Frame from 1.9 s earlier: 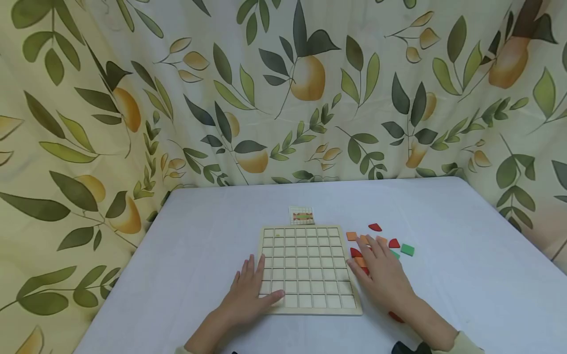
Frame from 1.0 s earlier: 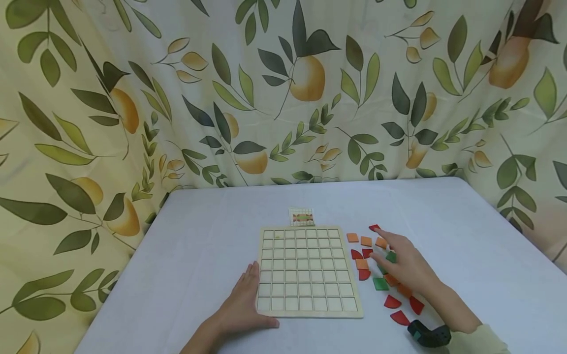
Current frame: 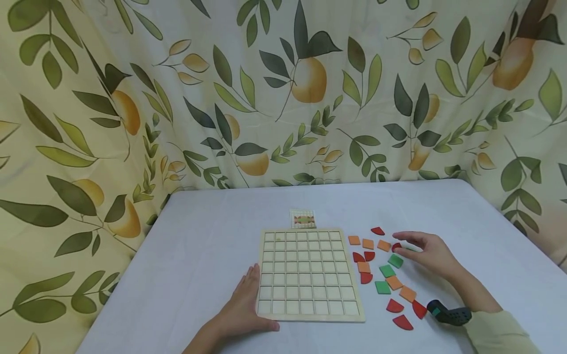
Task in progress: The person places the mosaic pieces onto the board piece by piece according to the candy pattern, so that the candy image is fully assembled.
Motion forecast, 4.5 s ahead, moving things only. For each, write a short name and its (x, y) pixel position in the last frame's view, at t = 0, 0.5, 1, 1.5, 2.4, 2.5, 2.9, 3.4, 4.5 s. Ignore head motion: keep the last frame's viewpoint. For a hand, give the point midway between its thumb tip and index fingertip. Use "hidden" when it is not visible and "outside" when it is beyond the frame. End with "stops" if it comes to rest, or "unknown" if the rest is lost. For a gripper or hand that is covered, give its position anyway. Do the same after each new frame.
red quarter-circle mosaic piece: (397, 248) (396, 247) (397, 247) (395, 247) (367, 248) (364, 249) (350, 252) (344, 254) (340, 256)
right hand: (403, 242) (404, 243) (403, 246) (402, 244) (375, 245) (371, 246) (358, 248) (352, 252) (348, 252)

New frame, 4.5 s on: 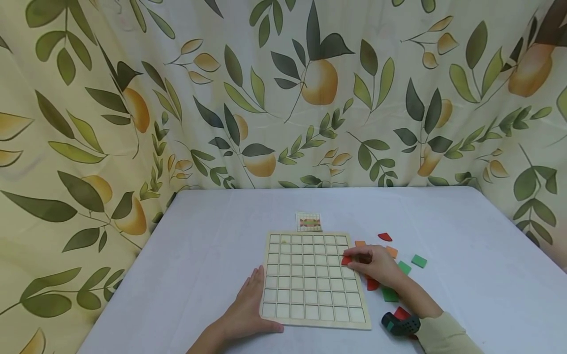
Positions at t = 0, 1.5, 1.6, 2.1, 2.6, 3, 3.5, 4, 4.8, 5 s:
orange square mosaic piece: (392, 252) (392, 252) (392, 252) (391, 252) (391, 252) (389, 252) (379, 254) (365, 260) (351, 269) (351, 270)
right hand: (355, 257) (387, 250) (394, 251) (399, 251) (400, 252) (400, 252) (388, 253) (374, 258) (360, 269) (359, 269)

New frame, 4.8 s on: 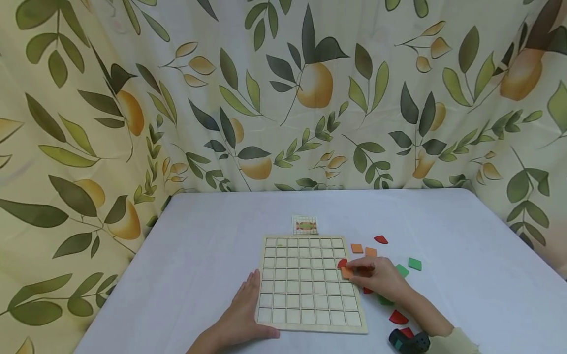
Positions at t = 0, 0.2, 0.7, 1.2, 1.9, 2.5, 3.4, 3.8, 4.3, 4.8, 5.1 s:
red quarter-circle mosaic piece: (368, 290) (368, 290) (368, 290) (368, 290) (368, 290) (368, 290) (368, 288) (367, 288) (363, 287) (355, 291) (353, 291)
right hand: (356, 271) (355, 272) (355, 273) (354, 273) (366, 271) (375, 284) (374, 288) (371, 286) (366, 284) (359, 290) (360, 291)

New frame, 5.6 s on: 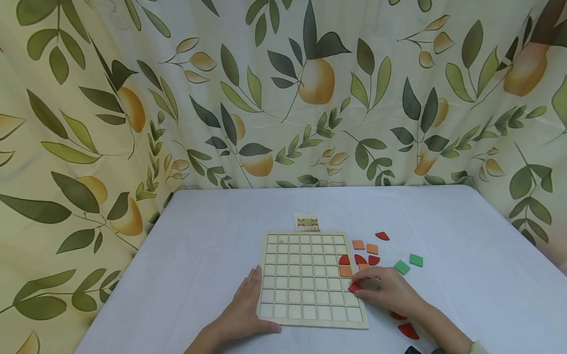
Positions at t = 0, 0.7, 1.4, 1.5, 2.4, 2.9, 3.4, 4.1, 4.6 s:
right hand: (360, 286) (362, 284) (361, 284) (360, 283) (357, 281) (358, 281) (357, 282) (371, 270) (369, 258)

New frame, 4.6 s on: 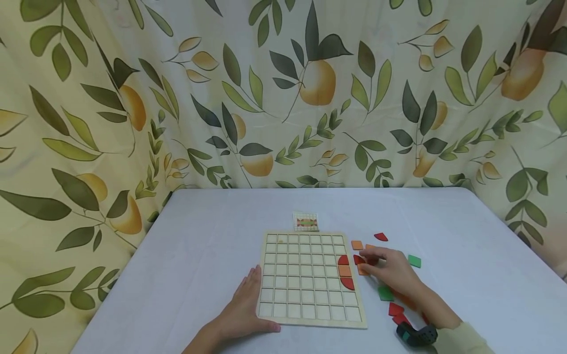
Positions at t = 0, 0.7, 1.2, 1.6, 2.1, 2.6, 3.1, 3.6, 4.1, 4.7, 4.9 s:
red quarter-circle mosaic piece: (359, 260) (358, 259) (357, 258) (358, 258) (347, 254) (335, 257) (331, 258) stops
right hand: (368, 259) (363, 259) (363, 258) (364, 257) (353, 254) (340, 257) (336, 257) stops

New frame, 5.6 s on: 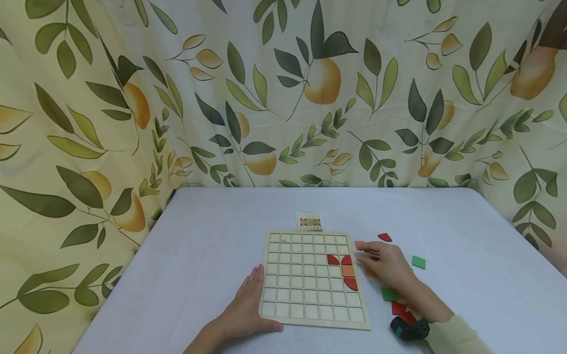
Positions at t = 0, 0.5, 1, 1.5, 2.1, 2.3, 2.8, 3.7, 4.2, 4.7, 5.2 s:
green square mosaic piece: (418, 262) (418, 262) (418, 262) (418, 262) (419, 261) (418, 261) (404, 257) (366, 260) (351, 264) (342, 270) (340, 269)
right hand: (366, 252) (388, 254) (408, 253) (422, 254) (426, 260) (426, 261) (412, 256) (373, 257) (358, 263) (349, 267) (347, 267)

